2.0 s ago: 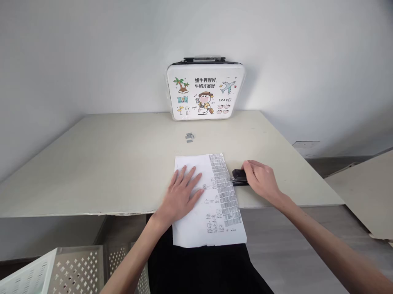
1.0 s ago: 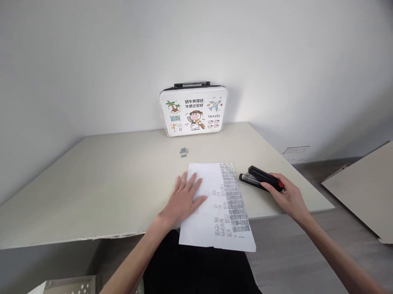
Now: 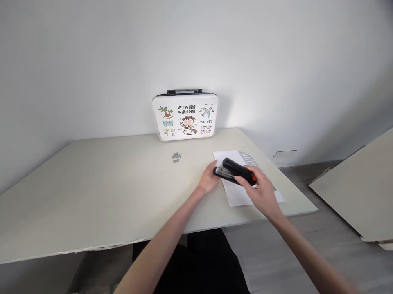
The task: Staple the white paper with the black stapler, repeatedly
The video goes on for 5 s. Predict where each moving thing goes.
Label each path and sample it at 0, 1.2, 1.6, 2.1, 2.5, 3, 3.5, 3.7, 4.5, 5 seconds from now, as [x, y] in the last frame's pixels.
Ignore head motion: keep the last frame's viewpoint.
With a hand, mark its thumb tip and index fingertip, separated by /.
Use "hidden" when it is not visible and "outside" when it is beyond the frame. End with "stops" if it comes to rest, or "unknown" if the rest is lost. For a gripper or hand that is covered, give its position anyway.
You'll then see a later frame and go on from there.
black stapler with orange button: [235, 172] [188, 198] [188, 199] [188, 198] [188, 201] [184, 207] [190, 197] [186, 196] [154, 166] [154, 165]
strip of silver staples: hidden hidden hidden hidden hidden [160, 202] [145, 202] [144, 203] [139, 208] [138, 208]
right hand: [237, 176]/[240, 171] [203, 186]/[195, 183] [203, 187]/[196, 183] [191, 201]/[191, 192] [202, 202]/[188, 201] [192, 211]/[182, 215] [207, 201]/[194, 199] [197, 201]/[191, 197] [157, 170]/[159, 164] [139, 208]/[145, 203]

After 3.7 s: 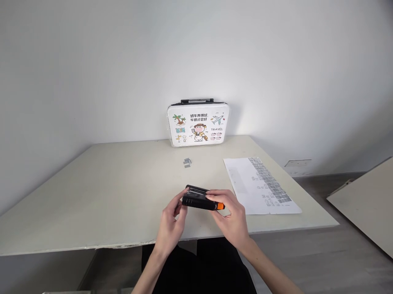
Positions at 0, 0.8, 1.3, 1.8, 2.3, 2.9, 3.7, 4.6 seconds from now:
white printed paper: [259, 185] [259, 185] [259, 185] [259, 185] [259, 185] [259, 185] [259, 185] [208, 211]
black stapler with orange button: [202, 198] [168, 169] stops
strip of silver staples: [165, 202] [159, 207] [159, 206] [235, 175] [284, 182] stops
left hand: [188, 203]/[187, 191] [155, 200]/[160, 191] [154, 200]/[162, 190] [155, 201]/[162, 190] [156, 200]/[162, 191] [156, 201]/[161, 193] [156, 201]/[161, 193] [197, 204]/[197, 196]
right hand: [212, 204]/[207, 199] [171, 173]/[173, 168] [155, 208]/[160, 203] [236, 178]/[236, 178] [286, 183]/[288, 182] [220, 210]/[218, 216] [232, 204]/[228, 204] [225, 228]/[219, 209]

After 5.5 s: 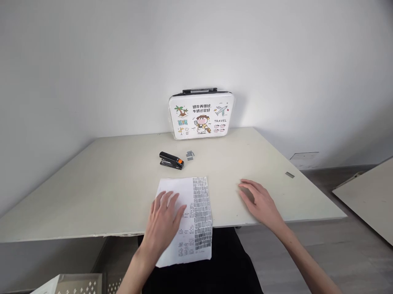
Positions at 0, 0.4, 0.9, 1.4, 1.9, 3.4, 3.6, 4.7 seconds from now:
white printed paper: [183, 219] [176, 213] [176, 213] [176, 214] [179, 214] [176, 213] [173, 210] [176, 209]
black stapler with orange button: [171, 161] [171, 161] [171, 161] [171, 161] [171, 161] [171, 161] [171, 161] [215, 174]
left hand: [178, 203]/[179, 197] [183, 186]/[179, 180] [178, 180]/[175, 170] [178, 179]/[175, 170] [178, 180]/[170, 170] [177, 189]/[172, 176] [178, 186]/[174, 175] [212, 175]/[209, 169]
right hand: [241, 193]/[239, 188] [242, 193]/[239, 187] [242, 193]/[239, 188] [242, 194]/[240, 188] [241, 194]/[238, 188] [206, 220]/[209, 235] [230, 193]/[232, 203] [247, 179]/[242, 182]

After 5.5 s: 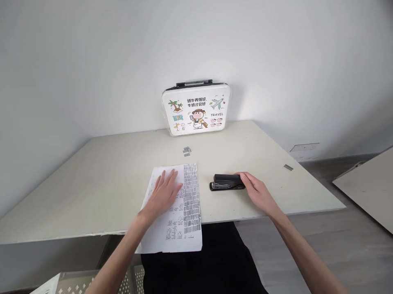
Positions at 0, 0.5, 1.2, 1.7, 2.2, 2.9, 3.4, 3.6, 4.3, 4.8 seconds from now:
white printed paper: [173, 206] [170, 199] stops
strip of silver staples: [187, 154] [187, 154] [187, 154] [187, 154] [186, 154] [201, 171] [206, 181] [206, 182] [210, 184] hidden
left hand: [183, 184]/[181, 172] [171, 181]/[170, 170] [218, 188]/[216, 184] [203, 183]/[200, 180] [188, 154]/[188, 155] [201, 172]/[204, 171] [207, 180]/[209, 181] [208, 181]/[209, 182] [211, 186]/[209, 185] [219, 183]/[213, 178]
right hand: [242, 175]/[234, 177] [245, 173]/[236, 176] [233, 183]/[232, 177] [232, 186]/[235, 179] stops

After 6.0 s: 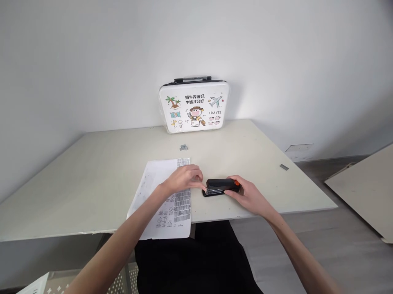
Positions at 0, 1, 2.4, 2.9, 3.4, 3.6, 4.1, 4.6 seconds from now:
white printed paper: [163, 197] [164, 199] [180, 184] stops
left hand: [207, 189]/[200, 183] [174, 241]/[173, 202] [191, 205]/[204, 192] [199, 214]/[208, 199] [208, 220]/[214, 201] [208, 223]/[215, 203] stops
right hand: [227, 189]/[226, 183] [226, 191]/[226, 184] [226, 192]/[226, 185] [228, 191]/[228, 185] [229, 191]/[227, 185] [223, 175]/[218, 176] [201, 176]/[199, 180] [200, 179]/[197, 178]

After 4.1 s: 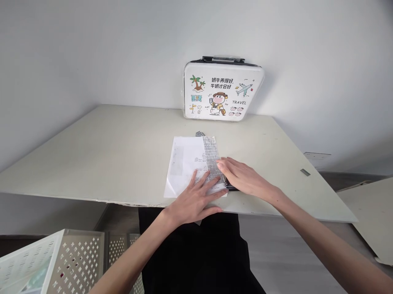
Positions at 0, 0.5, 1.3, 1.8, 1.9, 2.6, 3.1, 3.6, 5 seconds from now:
black stapler with orange button: [238, 184] [237, 185] [237, 186] [237, 186] [236, 186] [237, 187] [238, 186] [247, 183] [260, 184]
right hand: [221, 164]/[215, 168] [218, 167]/[212, 166] [217, 168]/[214, 163] [217, 168]/[214, 164] [218, 168]/[214, 164] [217, 169]/[214, 165] [218, 169]/[214, 166] [216, 171]/[212, 161] [275, 174]/[264, 180]

